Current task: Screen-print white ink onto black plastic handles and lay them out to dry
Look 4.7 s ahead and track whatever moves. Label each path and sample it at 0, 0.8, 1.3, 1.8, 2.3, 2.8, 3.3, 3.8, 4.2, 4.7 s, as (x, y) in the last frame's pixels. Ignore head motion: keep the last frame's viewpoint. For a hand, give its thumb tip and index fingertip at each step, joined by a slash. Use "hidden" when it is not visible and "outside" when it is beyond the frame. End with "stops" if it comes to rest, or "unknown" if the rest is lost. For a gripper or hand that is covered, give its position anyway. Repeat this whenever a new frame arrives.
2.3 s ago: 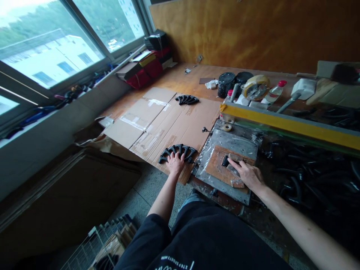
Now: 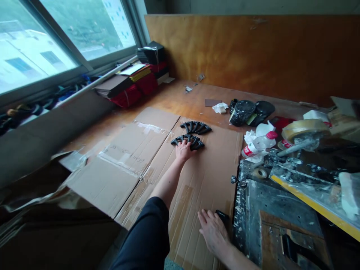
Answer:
screen printing frame: (321, 187) (321, 187) outside (309, 257) outside outside hidden hidden hidden outside
ink-covered squeegee: (350, 195) (350, 195) (350, 195) (324, 255) outside outside stops
bunch of black plastic handles: (188, 141) (194, 147) stops
black plastic handle: (304, 254) hidden hidden hidden hidden hidden outside outside hidden hidden
left hand: (196, 151)/(191, 145) (224, 182)/(216, 172) outside (277, 253)/(262, 227) (280, 257)/(262, 228) outside/(323, 255) outside unknown
right hand: (202, 229)/(196, 215) outside/(285, 250) outside (332, 265)/(320, 261) outside outside outside outside outside/(312, 260) outside

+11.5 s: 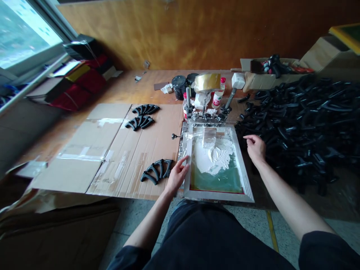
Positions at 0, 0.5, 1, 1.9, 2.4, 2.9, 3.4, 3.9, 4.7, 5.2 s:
screen printing frame: (216, 161) (242, 140) (222, 160) (214, 160) (219, 161) (228, 119) stops
ink-covered squeegee: (210, 137) (210, 137) (210, 137) (204, 160) (212, 111) stops
black plastic handle: (168, 167) (168, 167) (168, 167) (168, 167) (168, 167) (168, 167) (156, 169) (149, 162) (145, 158) (136, 146)
black plastic handle: (161, 168) (161, 168) (161, 168) (161, 168) (161, 168) (161, 168) (161, 168) (154, 161) (149, 157) (138, 144)
black plastic handle: (155, 171) (155, 171) (155, 171) (155, 171) (155, 171) (155, 171) (155, 171) (150, 162) (146, 156) (135, 143)
black plastic handle: (148, 177) (148, 177) (148, 177) (148, 177) (148, 177) (148, 177) (148, 177) (144, 165) (140, 158) (129, 144)
black plastic handle: hidden hidden hidden hidden hidden (207, 159) (139, 183) (134, 168) (128, 160) (119, 145)
left hand: (190, 165)/(188, 158) (179, 129)/(189, 130) (185, 151)/(190, 152) (190, 163)/(187, 155) (186, 155)/(187, 150) (184, 137)/(191, 135) (150, 177)/(159, 180) (143, 169)/(145, 175) (156, 169)/(154, 162) (147, 157)/(145, 151)
right hand: (250, 138)/(243, 136) (201, 173)/(197, 161) (248, 138)/(245, 133) (213, 161)/(205, 161) (219, 126)/(219, 116) (214, 160)/(215, 160) (167, 176)/(168, 172) (154, 175)/(159, 170) (158, 177)/(159, 171) (165, 180)/(161, 173)

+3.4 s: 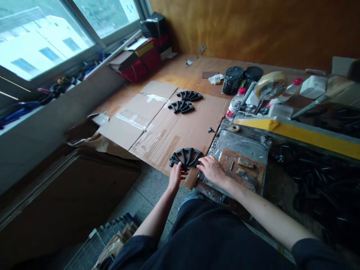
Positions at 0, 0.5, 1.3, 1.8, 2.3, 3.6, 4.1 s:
black plastic handle: (197, 157) (188, 148) (183, 142) (178, 128) (177, 119) (187, 125) (187, 125)
black plastic handle: (191, 155) (187, 147) (184, 142) (179, 127) (176, 117) (184, 122) (184, 122)
black plastic handle: (184, 156) (182, 147) (181, 140) (175, 125) (173, 114) (179, 119) (179, 119)
black plastic handle: (178, 158) (177, 147) (175, 139) (170, 124) (168, 113) (173, 119) (173, 119)
black plastic handle: (173, 162) (168, 146) (166, 137) (162, 121) (162, 112) (167, 118) (167, 118)
left hand: (181, 161)/(186, 166) (174, 150)/(174, 156) (185, 155)/(184, 147) (180, 141)/(180, 134) (177, 128)/(175, 122) (192, 153)/(187, 148) (188, 154)/(185, 150)
right hand: (197, 166)/(198, 163) (183, 159)/(187, 157) (186, 163)/(187, 157) (189, 168)/(187, 160) (190, 170)/(188, 161) (281, 165)/(279, 159) (277, 178)/(282, 167)

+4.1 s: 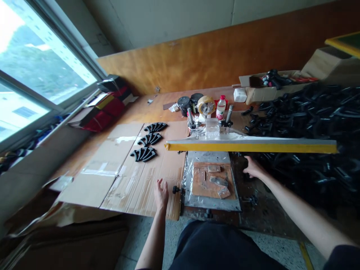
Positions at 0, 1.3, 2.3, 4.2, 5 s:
screen printing frame: (242, 144) (241, 147) (219, 176) (233, 141) (224, 177)
ink-covered squeegee: (212, 128) (212, 128) (215, 184) (212, 127) (212, 127)
black plastic handle: hidden (214, 174) hidden (167, 181) (163, 182)
left hand: (165, 182)/(163, 179) (179, 141)/(189, 140) (194, 177)/(192, 169) (170, 178)/(167, 185) (188, 171)/(193, 171)
right hand: (244, 170)/(244, 159) (207, 199)/(203, 191) (220, 183)/(216, 186) (263, 160)/(260, 157) unknown

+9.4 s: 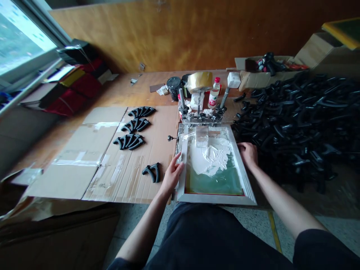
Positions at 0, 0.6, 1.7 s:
screen printing frame: (214, 164) (210, 161) (242, 121)
ink-covered squeegee: (202, 137) (203, 167) (203, 109)
left hand: (183, 162)/(182, 155) (186, 165)/(183, 159) (171, 127)/(178, 123)

